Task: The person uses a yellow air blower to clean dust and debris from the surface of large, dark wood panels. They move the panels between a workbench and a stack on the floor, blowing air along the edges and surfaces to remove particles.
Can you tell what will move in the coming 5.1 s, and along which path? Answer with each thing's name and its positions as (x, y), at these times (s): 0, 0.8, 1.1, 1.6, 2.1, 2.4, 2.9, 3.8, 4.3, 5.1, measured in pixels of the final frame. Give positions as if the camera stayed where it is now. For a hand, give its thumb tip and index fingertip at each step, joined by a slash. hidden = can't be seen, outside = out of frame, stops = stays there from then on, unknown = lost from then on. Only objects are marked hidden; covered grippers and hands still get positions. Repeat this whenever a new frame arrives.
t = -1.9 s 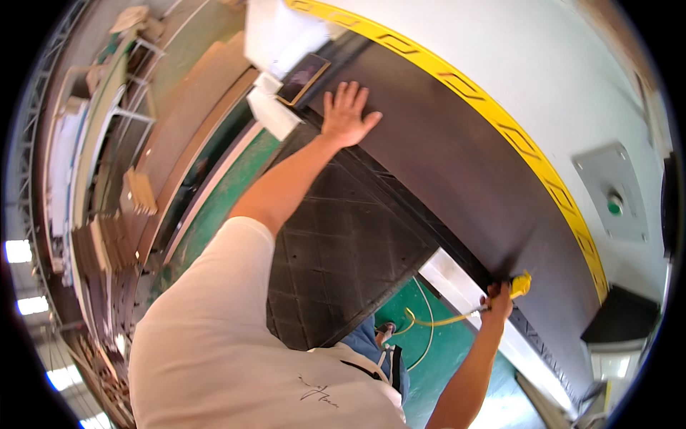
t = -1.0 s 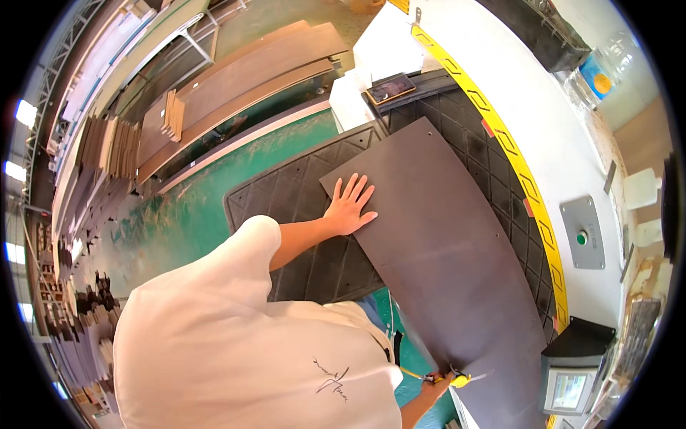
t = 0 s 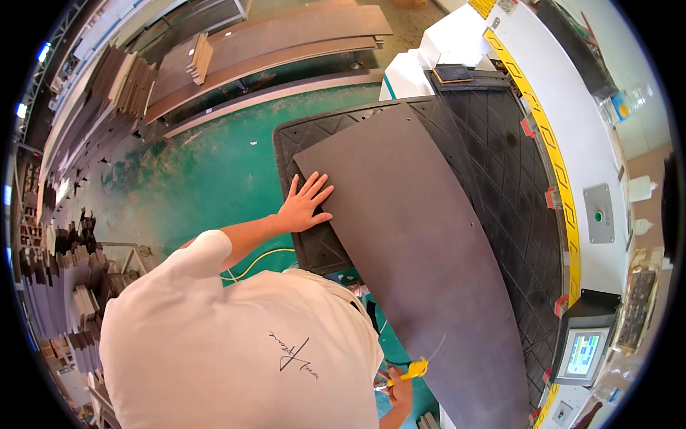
yellow air blower gun with hose: (415, 370) (416, 158) (462, 248) (488, 342) (494, 367) (503, 359) (503, 403) (511, 426) outside outside
long narrow dark wood panel: (429, 263) (439, 250) (420, 245) (443, 284) (464, 322) (468, 331) (480, 360) (485, 378) (485, 387) (487, 381)
left hand: (330, 215)/(331, 185) (424, 138)/(419, 112) (442, 174)/(449, 153) (485, 265)/(496, 241) (504, 312)/(519, 288) (502, 311)/(517, 289) (514, 359)/(528, 344) (514, 380)/(525, 368) (513, 378)/(524, 367) (441, 393)/(459, 382)
right hand: (396, 368)/(392, 367) (418, 168)/(406, 181) (456, 253)/(441, 259) (483, 346)/(470, 344) (490, 377)/(477, 374) (500, 370)/(488, 370) (500, 410)/(491, 406) outside/(500, 426) outside outside

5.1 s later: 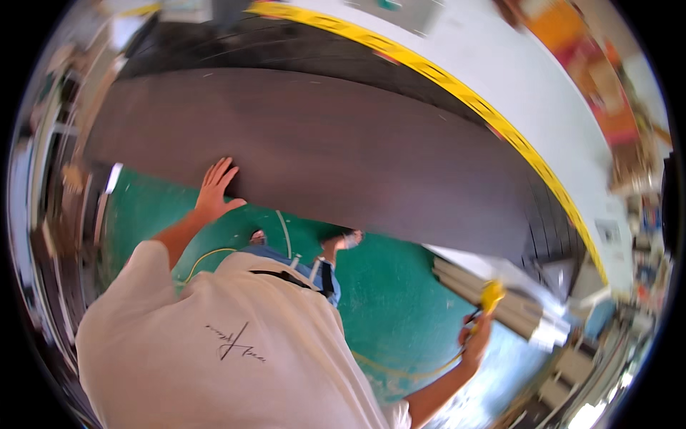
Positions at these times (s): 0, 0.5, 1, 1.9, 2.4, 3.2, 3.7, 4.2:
yellow air blower gun with hose: (491, 297) (270, 252) (305, 256) (307, 39) (280, 26) (400, 355) outside hidden
long narrow dark wood panel: (305, 145) (228, 132) (218, 154) (244, 89) (302, 94) (335, 230) (236, 316) (191, 236)
left hand: (242, 198)/(237, 167) (184, 166)/(189, 144) (143, 186)/(153, 160) (105, 83)/(100, 61) (134, 110)/(147, 116) (175, 140)/(186, 133) (164, 204)/(177, 194) (205, 307)/(223, 293)
right hand: (488, 311)/(477, 310) (256, 272)/(259, 264) (315, 239)/(317, 222) (288, 42)/(316, 32) (294, 48)/(302, 32) (380, 320)/(427, 324) outside/(414, 420) (374, 298)/(383, 287)

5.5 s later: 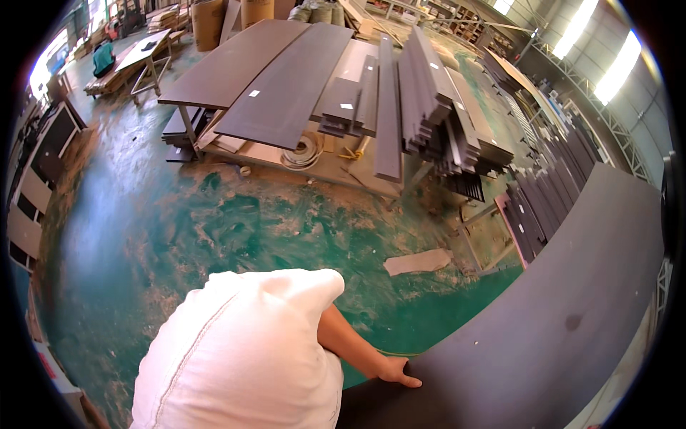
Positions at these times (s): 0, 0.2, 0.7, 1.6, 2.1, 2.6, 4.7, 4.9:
yellow air blower gun with hose: hidden hidden hidden hidden (279, 314) (306, 226) (244, 250) (203, 299)
long narrow dark wood panel: (531, 349) (470, 247) (295, 150) (252, 128) (248, 112) (273, 87) (277, 64) (292, 82)
left hand: (420, 383)/(409, 370) (362, 311)/(360, 308) (263, 201)/(264, 213) (228, 161)/(226, 178) (233, 150)/(238, 140) (272, 111)/(277, 101) (268, 103)/(273, 96) (264, 101)/(267, 95)
right hand: (393, 340)/(396, 342) (345, 293)/(351, 298) (271, 244)/(281, 254) (254, 295)/(259, 310) (284, 296)/(279, 309) (305, 214)/(306, 225) (239, 238)/(240, 239) (198, 286)/(198, 288)

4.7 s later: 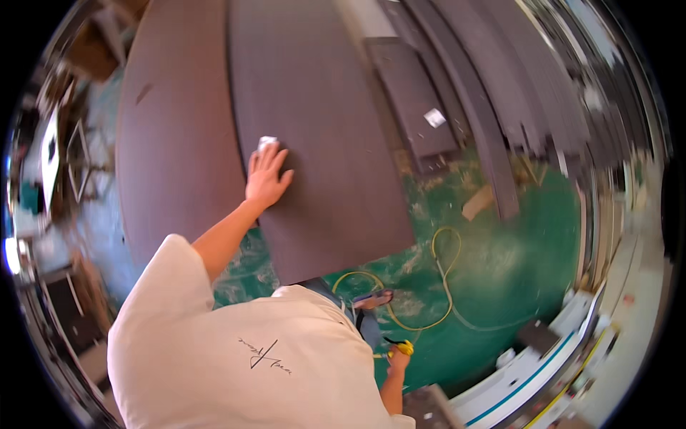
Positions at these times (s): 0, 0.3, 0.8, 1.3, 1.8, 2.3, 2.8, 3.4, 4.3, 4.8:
yellow air blower gun with hose: (403, 349) (371, 374) (450, 354) (514, 325) (552, 301) (574, 284) (595, 241) (633, 172) (622, 120) (617, 108)
long narrow dark wood panel: (311, 129) (348, 133) (420, 146) (420, 146) (420, 146) hidden hidden hidden hidden hidden
wide dark wood panel with drilled holes: hidden hidden hidden hidden (629, 135) (629, 135) (629, 135) (629, 135) (630, 103) (613, 79)
left hand: (304, 168)/(300, 145) (290, 160)/(284, 144) (411, 227)/(398, 217) (494, 251)/(485, 254) (546, 235)/(541, 232) (559, 226)/(555, 225) (588, 194)/(584, 194) (590, 158)/(588, 159) (611, 88)/(608, 87) (608, 86)/(609, 84)
right hand: (386, 338)/(387, 336) (359, 370)/(359, 370) (447, 343)/(442, 345) (487, 327)/(483, 329) (534, 294)/(530, 294) (571, 274)/(568, 274) (595, 235)/(591, 235) (633, 175)/(631, 172) (621, 122)/(621, 120) (616, 110)/(618, 109)

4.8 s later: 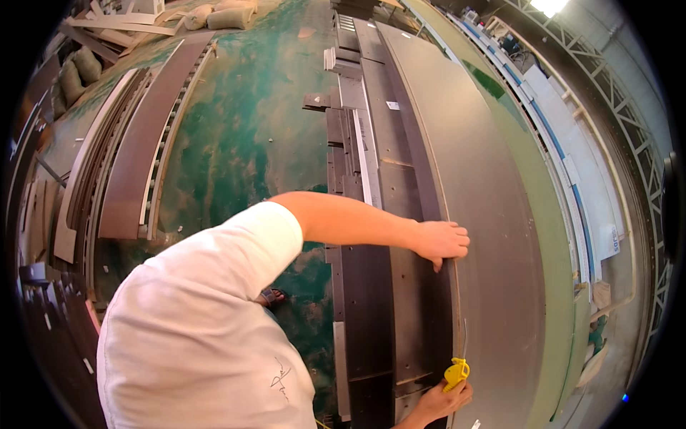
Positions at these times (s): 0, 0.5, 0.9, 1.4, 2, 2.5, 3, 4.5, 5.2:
yellow air blower gun with hose: (457, 373) (419, 406) (398, 403) outside (533, 379) (531, 348) (520, 370) hidden hidden
wide dark wood panel with drilled holes: (488, 225) (484, 249) (478, 319) (454, 343) (432, 293) (460, 318) (456, 386) outside hidden
left hand: (438, 269)/(453, 255) (416, 280)/(429, 265) (411, 177)/(407, 182) (351, 197)/(351, 197) (315, 250)/(323, 249) (308, 217)/(321, 226) (296, 207)/(306, 220) outside/(309, 424) outside
right hand: (445, 383)/(460, 380) (415, 407)/(431, 403) (397, 407)/(414, 401) outside (525, 373)/(526, 375) (523, 348)/(517, 359) (513, 364)/(500, 380) unknown

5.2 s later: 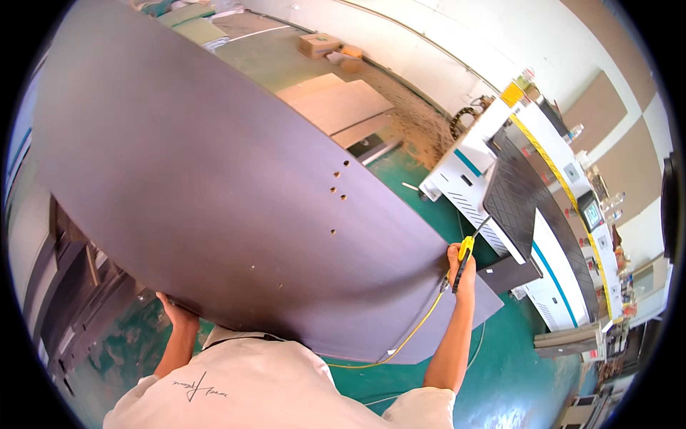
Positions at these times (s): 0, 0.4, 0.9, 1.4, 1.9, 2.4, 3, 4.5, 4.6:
yellow air blower gun with hose: (465, 251) (542, 241) (553, 244) (542, 246) (539, 241) (549, 290) (526, 260) (488, 205) (490, 194)
wide dark wood panel with drilled holes: (247, 204) (396, 187) (470, 215) (484, 225) (488, 220) (497, 220) (509, 215) (479, 200) (474, 198)
left hand: (157, 290)/(177, 281) (285, 232)/(308, 232) (395, 236)/(407, 240) (453, 248)/(456, 250) (465, 234)/(464, 239) (477, 235)/(466, 246) (479, 227)/(479, 235) (408, 175)/(410, 182) (393, 165)/(395, 172)
right hand: (449, 245)/(451, 251) (533, 231)/(531, 240) (548, 235)/(547, 246) (538, 240)/(538, 251) (535, 240)/(535, 242) (545, 293)/(543, 293) (534, 261)/(526, 264) (495, 206)/(491, 213) (492, 199)/(488, 206)

